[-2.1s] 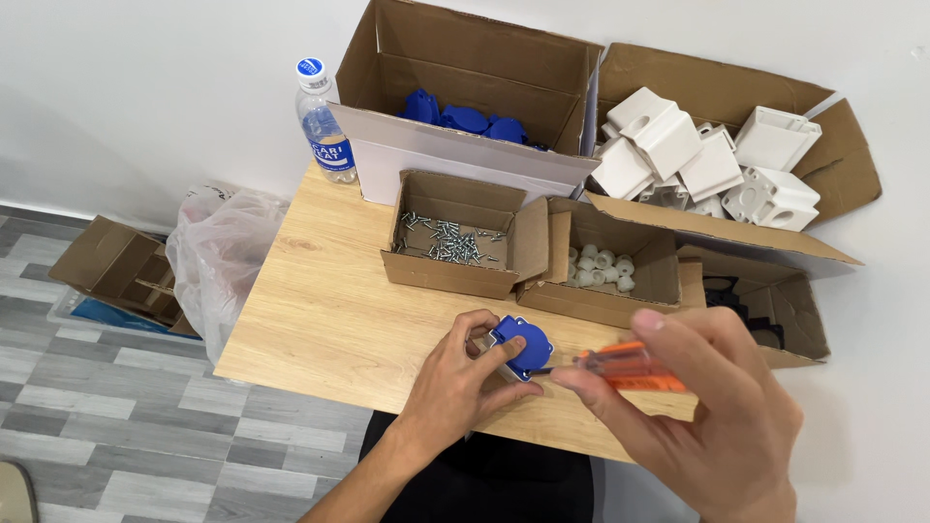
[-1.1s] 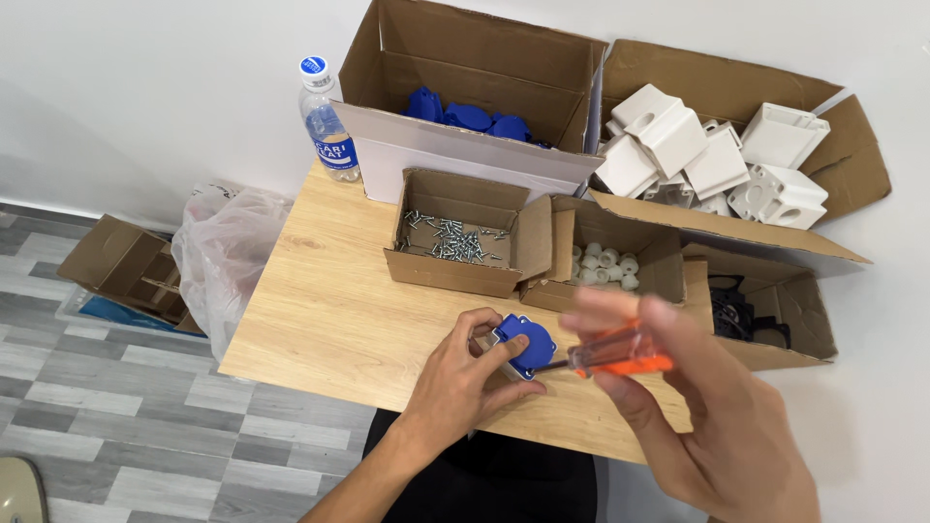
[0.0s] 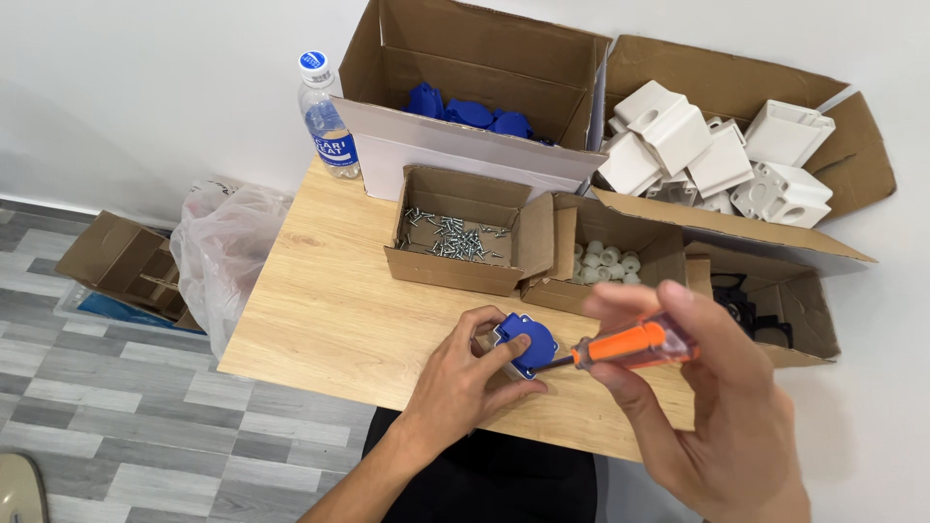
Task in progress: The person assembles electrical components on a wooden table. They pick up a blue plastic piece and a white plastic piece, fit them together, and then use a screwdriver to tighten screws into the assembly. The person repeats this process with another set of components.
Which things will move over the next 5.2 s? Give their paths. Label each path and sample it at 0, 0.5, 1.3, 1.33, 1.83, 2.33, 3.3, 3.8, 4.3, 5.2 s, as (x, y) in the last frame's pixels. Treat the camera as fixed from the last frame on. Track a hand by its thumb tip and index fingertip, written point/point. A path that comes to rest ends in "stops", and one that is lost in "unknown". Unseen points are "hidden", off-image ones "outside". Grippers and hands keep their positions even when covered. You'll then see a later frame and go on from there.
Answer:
orange-handled screwdriver: (603, 349) (790, 369) (545, 228) (544, 228) (561, 229) (657, 322) (687, 369) (702, 393) (712, 407) (591, 350)
small metal screw: hidden hidden hidden hidden hidden (467, 251) (456, 305) (500, 338) (530, 375) (502, 364)
left hand: (543, 390)/(523, 341) (529, 374)/(509, 319) (422, 272)/(436, 278) (421, 273)/(436, 278) (432, 274)/(439, 267) (471, 271)/(452, 227) (459, 312)/(462, 296) (510, 376)/(509, 296) (524, 374)/(512, 342) (527, 380)/(505, 341)
right hand: (611, 377)/(671, 296) (876, 326)/(904, 329) (569, 253)/(623, 240) (567, 251)/(620, 239) (592, 255)/(654, 247) (726, 347)/(804, 352) unknown

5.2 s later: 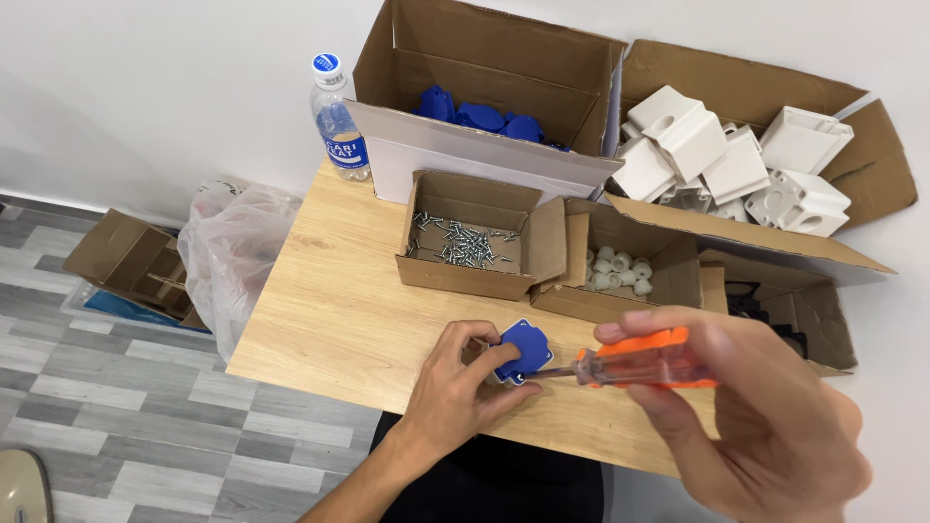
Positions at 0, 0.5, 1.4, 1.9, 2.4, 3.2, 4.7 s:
orange-handled screwdriver: (610, 366) (607, 369) (601, 377) (588, 369) (595, 370) (601, 366) (591, 372)
right hand: (637, 385)/(704, 321) (610, 381)/(679, 345) (596, 388)/(676, 347) (584, 391)/(646, 334) (620, 394)/(649, 313) (589, 397)/(640, 327) (581, 381)/(631, 316)

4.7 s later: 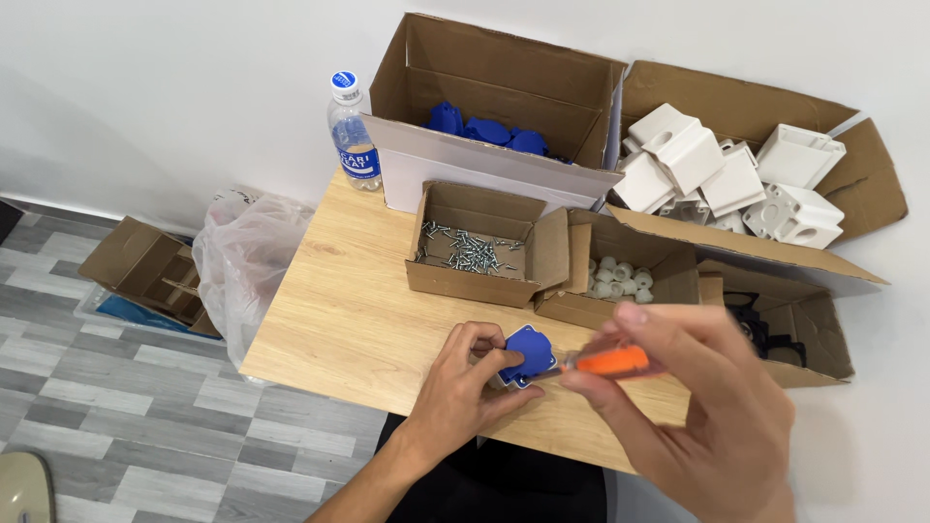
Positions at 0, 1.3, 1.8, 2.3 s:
orange-handled screwdriver: (593, 363) (584, 358) (589, 360) (739, 374)
left hand: (540, 393)/(519, 355) (540, 393)/(519, 356) (539, 390)/(520, 355) (516, 387)/(524, 351)
right hand: (583, 373)/(629, 310) (604, 373)/(633, 312) (578, 385)/(653, 322) (834, 405)/(836, 393)

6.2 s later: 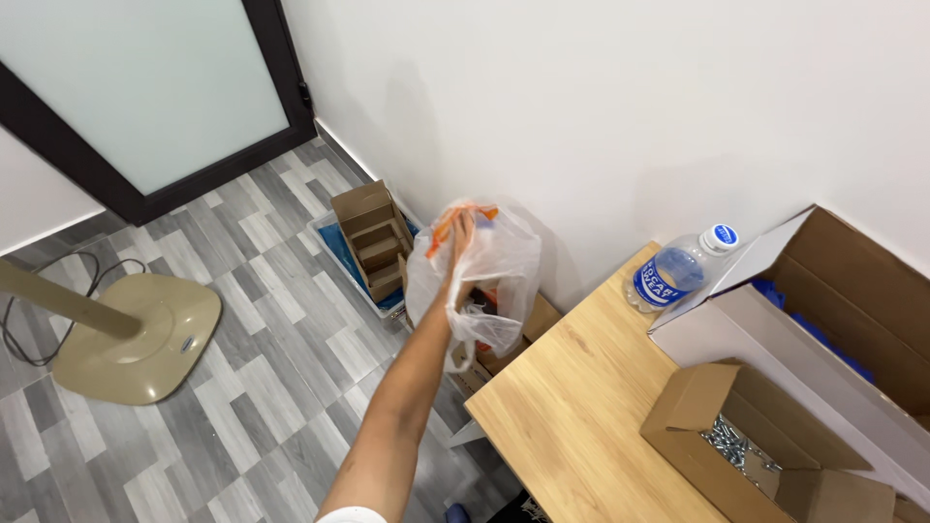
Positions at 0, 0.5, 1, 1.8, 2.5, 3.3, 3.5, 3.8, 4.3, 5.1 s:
blue socket cover with black core: hidden hidden hidden hidden (905, 360) outside outside outside outside outside
left hand: (461, 356)/(467, 340) (405, 367)/(411, 356) (464, 314)/(465, 282) (878, 455)/(891, 376) (897, 380)/(922, 355) outside outside outside outside outside

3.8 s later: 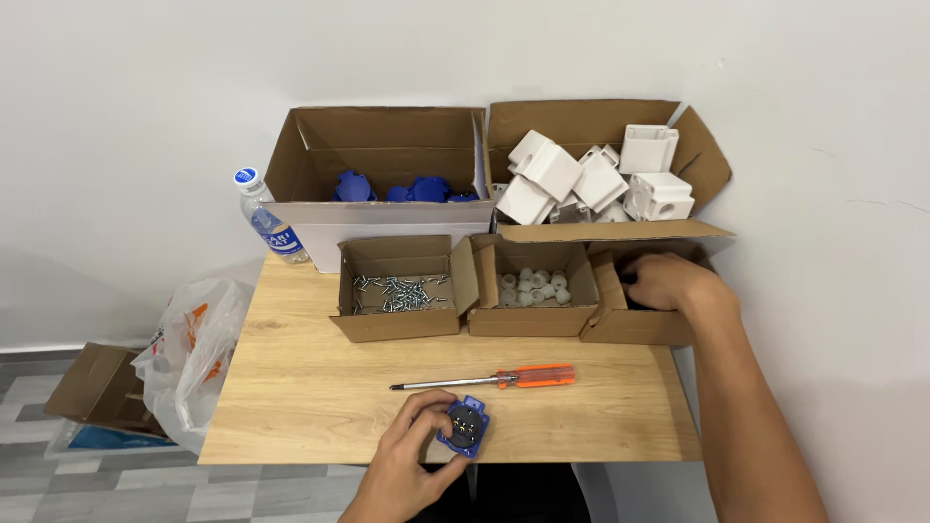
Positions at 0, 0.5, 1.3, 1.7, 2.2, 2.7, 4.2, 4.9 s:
black rubber gasket: hidden hidden (507, 379) (475, 407) (467, 403) (462, 401) (458, 401) (474, 417)
left hand: (465, 451)/(447, 441) (479, 457)/(449, 439) (463, 455)/(450, 393) (465, 454)/(445, 390) (466, 449)/(451, 392) (465, 446)/(452, 396) (454, 447)/(446, 441) (465, 451)/(466, 418)
right hand: (625, 287)/(622, 292) (617, 271)/(614, 258) (535, 389)/(536, 378) (490, 429)/(485, 418) (490, 435)/(481, 430) (489, 439)/(482, 432) (486, 444)/(473, 426) (497, 420)/(493, 418)

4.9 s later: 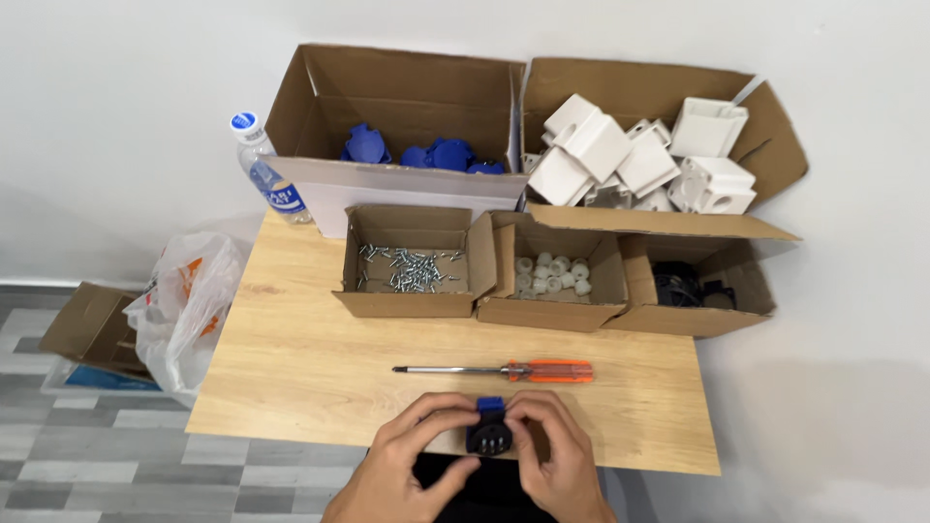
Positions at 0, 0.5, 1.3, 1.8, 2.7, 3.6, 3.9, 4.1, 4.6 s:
blue socket cover with black core: (490, 429) (478, 440) (420, 387) (425, 388) (444, 414) (498, 420) stops
black rubber gasket: (490, 418) (481, 441) (423, 390) (430, 390) hidden hidden hidden hidden hidden
white plastic socket housing: (589, 138) (589, 138) (598, 145) (541, 406) (496, 422) (471, 426) stops
left hand: (479, 457)/(483, 420) (471, 453)/(472, 394) (410, 399)/(433, 352) (417, 411)/(433, 353) (461, 440)/(444, 368) (507, 464)/(496, 382) (502, 461)/(492, 374) stops
right hand: (514, 422)/(510, 419) (510, 431)/(501, 431) (594, 161)/(604, 150) (531, 449)/(571, 375) (488, 459)/(501, 396) (510, 453)/(519, 391) (510, 456)/(518, 394) (512, 458)/(517, 395) (514, 454)/(496, 421)

